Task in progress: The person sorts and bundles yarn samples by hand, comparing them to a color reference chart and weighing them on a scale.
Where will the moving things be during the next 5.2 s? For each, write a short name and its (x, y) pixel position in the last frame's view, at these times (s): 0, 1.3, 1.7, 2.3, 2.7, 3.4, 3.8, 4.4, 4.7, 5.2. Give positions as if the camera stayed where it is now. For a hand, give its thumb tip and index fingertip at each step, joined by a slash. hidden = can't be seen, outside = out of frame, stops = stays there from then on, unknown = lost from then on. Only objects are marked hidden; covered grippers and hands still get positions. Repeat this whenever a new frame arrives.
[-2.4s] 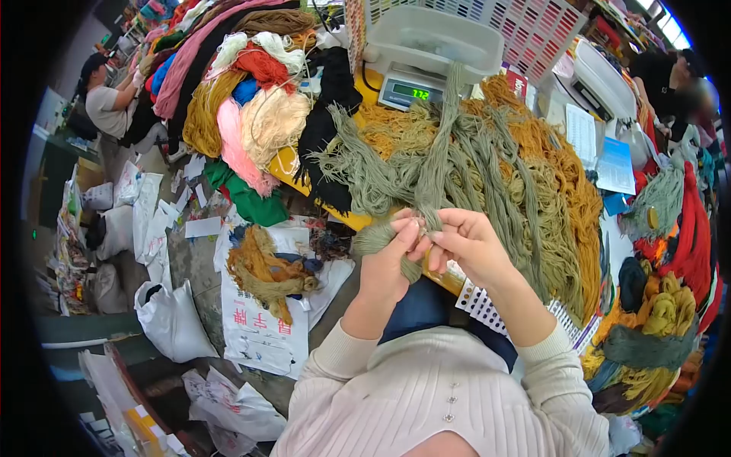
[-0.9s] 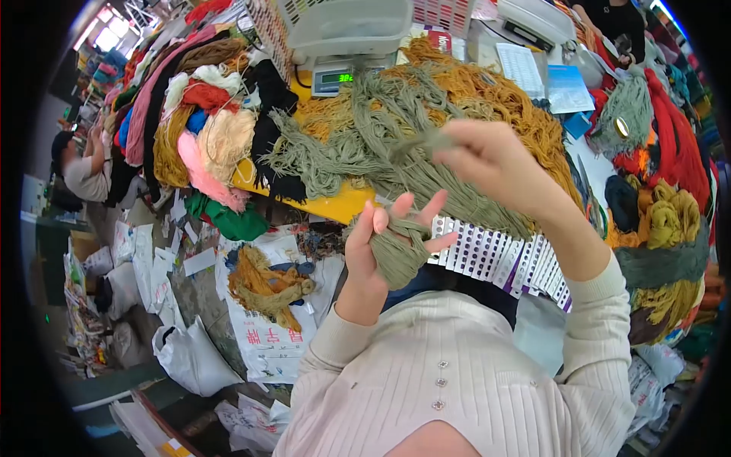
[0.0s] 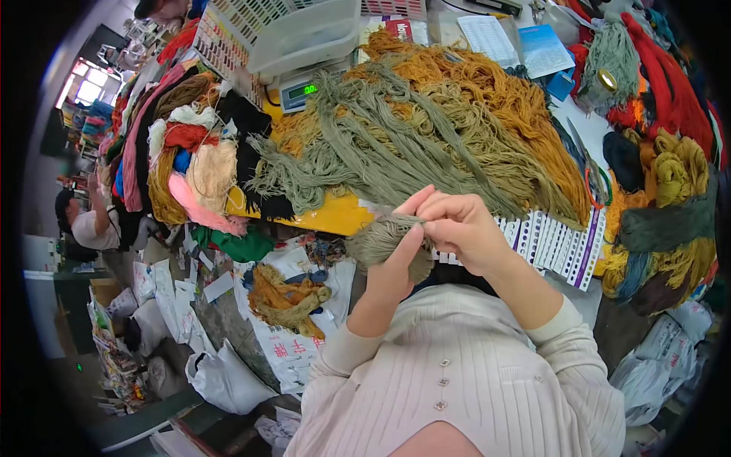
large sage green yarn hank: (384, 240) (272, 324) (287, 356) (291, 332) (287, 305) (263, 264) (276, 241) (283, 275) (253, 248) (298, 216)
thin sage green yarn bundle: hidden (334, 135) (255, 72) (251, 8) outside (281, 46) (281, 46) (283, 46) (281, 57) (298, 137)
left hand: (390, 218)/(430, 195) (224, 370)/(228, 373) (250, 385)/(252, 382) (257, 351)/(259, 348) (260, 331)/(261, 327) (257, 251)/(267, 247) (277, 236)/(285, 234) (270, 276)/(274, 274) (262, 236)/(271, 232) (325, 194)/(334, 199)
right hand: (430, 225)/(425, 227) outside outside outside unknown

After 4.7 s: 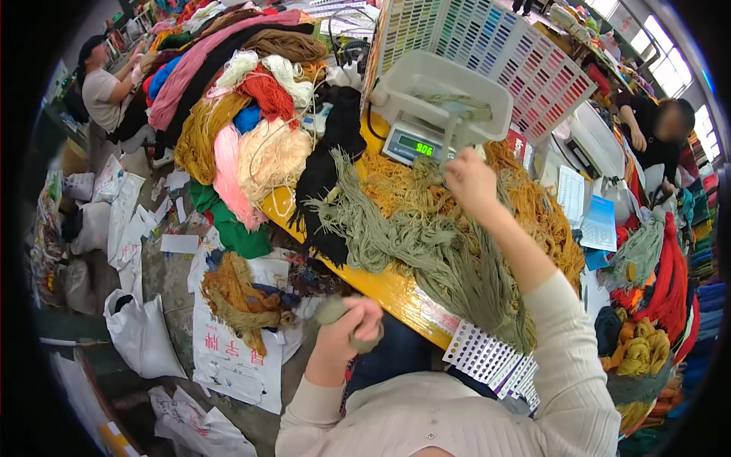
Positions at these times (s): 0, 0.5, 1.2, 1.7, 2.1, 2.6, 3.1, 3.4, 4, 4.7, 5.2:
large sage green yarn hank: (340, 315) (422, 316) (486, 362) (354, 324) (516, 346) (519, 344) (531, 342) (538, 344) (539, 345) (508, 316) (533, 341)
thin sage green yarn bundle: (455, 120) (479, 253) (569, 328) (611, 377) (586, 364) (587, 359) (586, 361) (585, 363) (577, 364) (532, 330) (535, 355)
white and purple punched thread card: hidden hidden hidden (532, 375) (530, 373) (527, 371) (528, 376) (521, 374) (523, 381) (511, 378) (507, 380)
left hand: (358, 307)/(376, 312) (458, 309)/(462, 316) (483, 342)/(486, 345) (343, 263)/(328, 284) (539, 356)/(536, 359) (539, 362)/(537, 364) (542, 356)/(539, 357) (545, 355)/(542, 356) (544, 359)/(542, 361) (537, 277)/(531, 274) (536, 351)/(531, 351)
right hand: (450, 177)/(452, 174) (475, 324)/(467, 332) (581, 358)/(582, 353) (664, 388)/(665, 383) (548, 366)/(548, 366) (535, 374)/(544, 366) (542, 373)/(545, 364) (542, 372)/(547, 364) (548, 368)/(550, 362) (541, 366)/(541, 360) (541, 365)/(547, 357)

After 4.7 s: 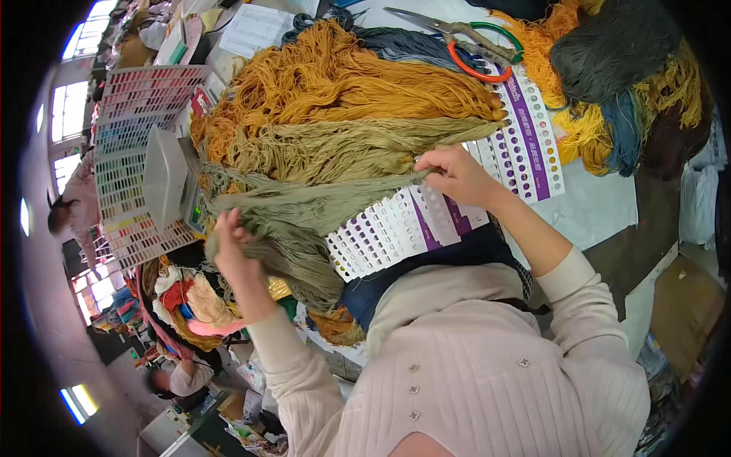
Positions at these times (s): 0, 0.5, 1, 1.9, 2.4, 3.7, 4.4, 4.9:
large sage green yarn hank: (272, 249) (354, 193) (224, 289) (313, 310) (319, 300) hidden (369, 201) (367, 198)
thin sage green yarn bundle: (331, 194) (400, 182) (311, 192) hidden hidden hidden hidden hidden
thin sage green yarn bundle: hidden hidden hidden hidden (339, 251) hidden (587, 90) (531, 110)
white and purple punched thread card: hidden hidden hidden hidden hidden (462, 181) (462, 181) (455, 194)
left hand: (230, 213)/(238, 204) (383, 188)/(382, 192) (161, 285)/(161, 274) (290, 276)/(306, 298) (285, 264)/(309, 291) unknown
right hand: (430, 178)/(422, 170) (424, 180)/(419, 162) (423, 187)/(416, 163) (448, 48)/(441, 32) (357, 253)/(354, 253) unknown

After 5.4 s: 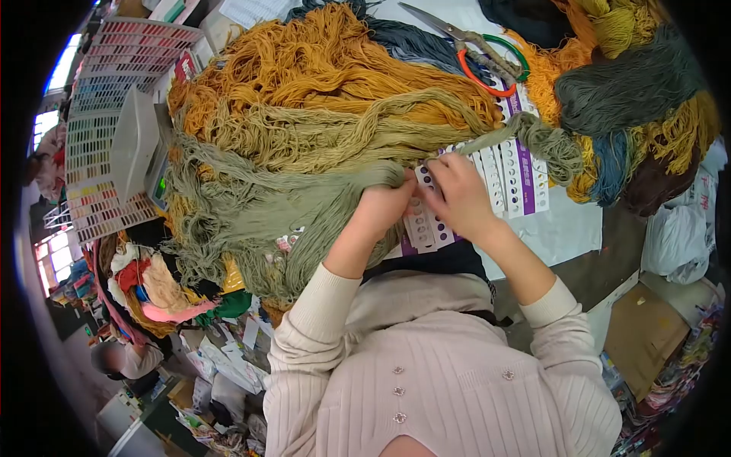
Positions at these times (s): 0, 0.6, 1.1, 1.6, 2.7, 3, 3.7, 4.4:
large sage green yarn hank: (354, 192) (358, 172) (375, 180) (379, 176) (278, 222) (214, 255) (300, 303) (253, 287)
thin sage green yarn bundle: (528, 135) (526, 148) (529, 151) (493, 155) (340, 191) (307, 176) hidden hidden
thin sage green yarn bundle: hidden hidden hidden hidden hidden hidden (320, 257) (457, 202)
white and purple punched thread card: (434, 206) (443, 205) (449, 204) (451, 210) (440, 208) (437, 200) hidden hidden
left hand: (416, 183)/(421, 184) (402, 177)/(402, 176) (415, 182)/(426, 174) (411, 175)/(411, 180) (260, 203)/(267, 194) (152, 221)/(163, 212) (267, 254)/(298, 269) (194, 302)/(194, 300)
right hand: (431, 190)/(436, 171) (443, 193)/(436, 169) (451, 176)/(446, 163) (432, 183)/(429, 173) (423, 188)/(420, 167) (421, 188)/(418, 168) (347, 261)/(342, 254) (680, 126)/(675, 103)

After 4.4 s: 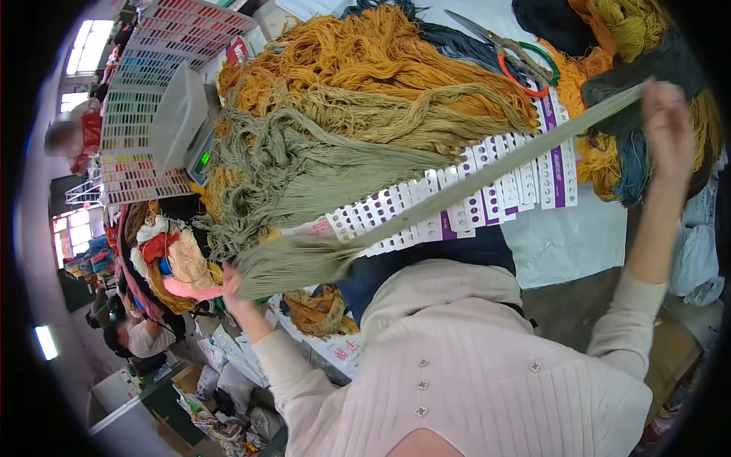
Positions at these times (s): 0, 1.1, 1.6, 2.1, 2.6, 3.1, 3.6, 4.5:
large sage green yarn hank: (286, 265) (415, 163) (421, 149) (429, 163) (435, 149) (366, 183) (293, 201) (272, 205)
thin sage green yarn bundle: (503, 166) (556, 111) (546, 117) (540, 116) (518, 116) (490, 132) (399, 151) (366, 150)
white and purple punched thread card: (471, 192) (485, 181) (488, 186) (500, 190) (505, 190) (498, 189) (496, 190) (493, 188)
left hand: (223, 274)/(223, 270) (476, 156)/(479, 155) (457, 152)/(456, 155) (480, 160)/(479, 151) (465, 150)/(466, 155) (372, 152)/(372, 150) (263, 148)/(263, 137) (203, 150)/(215, 148)
right hand: (686, 113)/(680, 93) (486, 182)/(489, 158) (491, 173)/(489, 151) (497, 157)/(495, 142) (486, 162)/(484, 157) (486, 164)/(481, 155) (482, 163)/(475, 156) (475, 169)/(475, 146)

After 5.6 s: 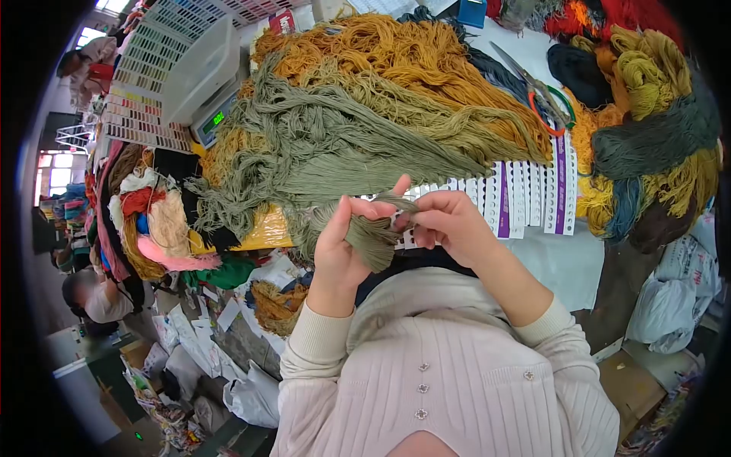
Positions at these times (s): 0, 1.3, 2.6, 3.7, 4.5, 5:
large sage green yarn hank: (368, 238) (257, 243) (469, 154) (501, 166) (470, 165) (428, 164)
thin sage green yarn bundle: (395, 203) (677, 203) (590, 183) (561, 174) (447, 143) (467, 172)
white and purple punched thread card: hidden (525, 196) (528, 196) (526, 216) (529, 207) (520, 203)
left hand: (336, 198)/(368, 216) (218, 199)/(226, 193) (503, 169)/(501, 174) (521, 178)/(520, 183) (494, 169)/(494, 164) (431, 154)/(425, 152)

